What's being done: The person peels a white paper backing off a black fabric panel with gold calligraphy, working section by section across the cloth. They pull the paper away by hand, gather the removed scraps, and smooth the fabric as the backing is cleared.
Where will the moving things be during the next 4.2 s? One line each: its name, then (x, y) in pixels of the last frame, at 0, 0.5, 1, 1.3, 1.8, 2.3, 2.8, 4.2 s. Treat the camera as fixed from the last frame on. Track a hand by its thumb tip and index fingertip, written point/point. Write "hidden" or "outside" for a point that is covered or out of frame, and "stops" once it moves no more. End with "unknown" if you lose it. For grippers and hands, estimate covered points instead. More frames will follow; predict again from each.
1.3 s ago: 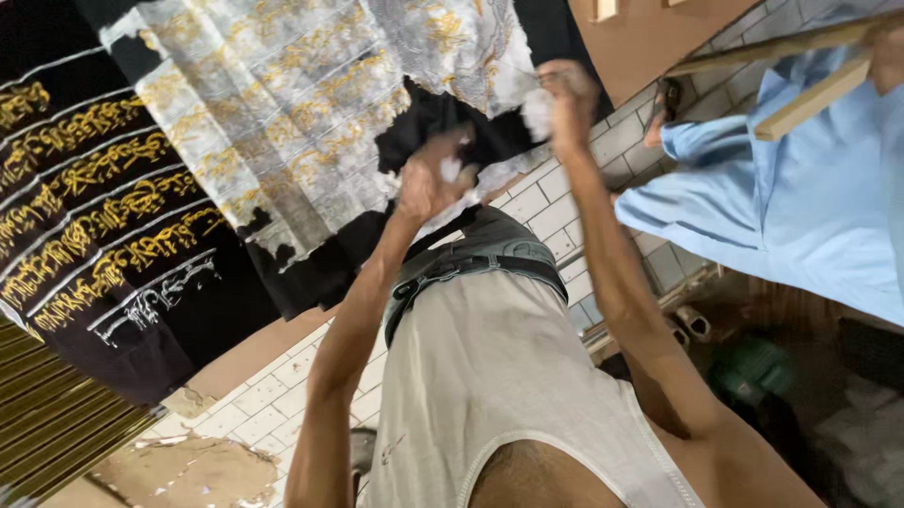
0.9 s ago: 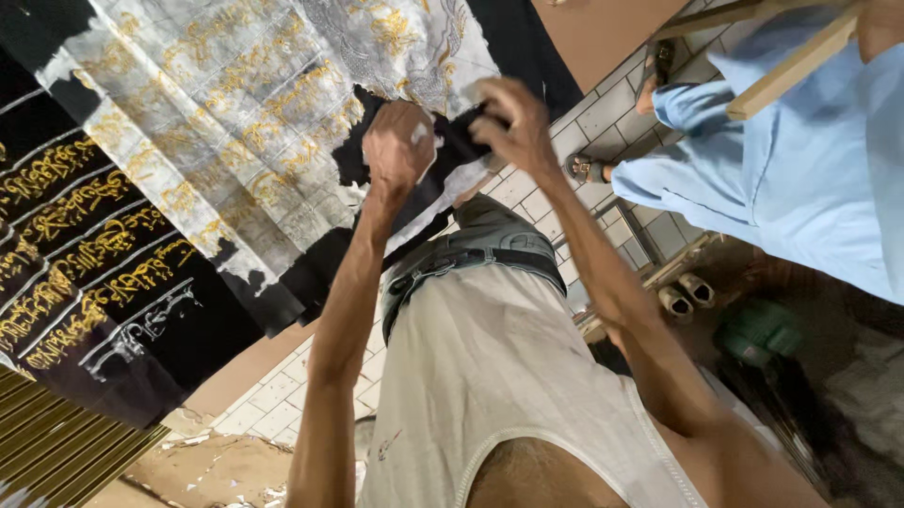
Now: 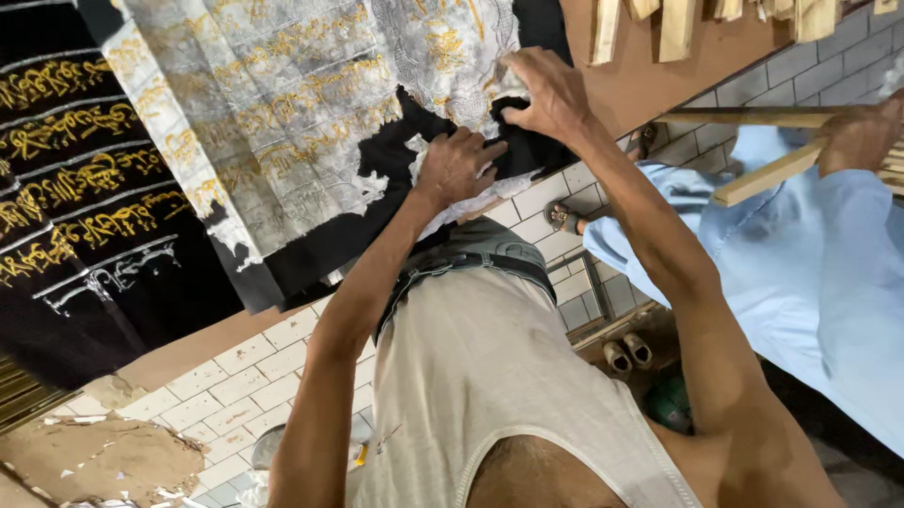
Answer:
crumpled wad of white paper scraps: (508, 85) (551, 56) outside (524, 85) (541, 77) (466, 109) (476, 131) outside
left hand: (492, 172)/(501, 144) (492, 158)/(471, 93) (488, 155)/(471, 90) (502, 106)/(495, 47) (511, 136)/(511, 44) (471, 76)/(474, 58) (481, 143)/(483, 113) (492, 47)/outside
right hand: (507, 100)/(505, 66) (552, 29)/(564, 40) (598, 14)/outside (520, 84)/(527, 65) (553, 63)/(548, 52) (497, 105)/(483, 98) (491, 98)/(480, 89) outside

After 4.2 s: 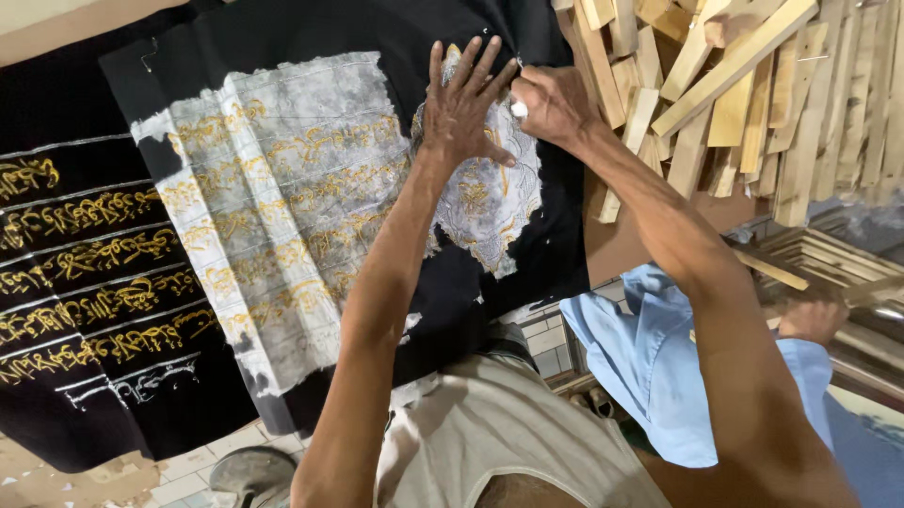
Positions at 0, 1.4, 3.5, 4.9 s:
black fabric panel with white paper backing: (339, 190) (354, 180) (369, 233) (384, 185)
left hand: (511, 170)/(513, 60) (505, 86)/(506, 28) outside (277, 155)/(184, 90)
right hand: (529, 103)/(533, 101) (528, 251)/(556, 249) (423, 275)/(409, 235) (237, 79)/(236, 80)

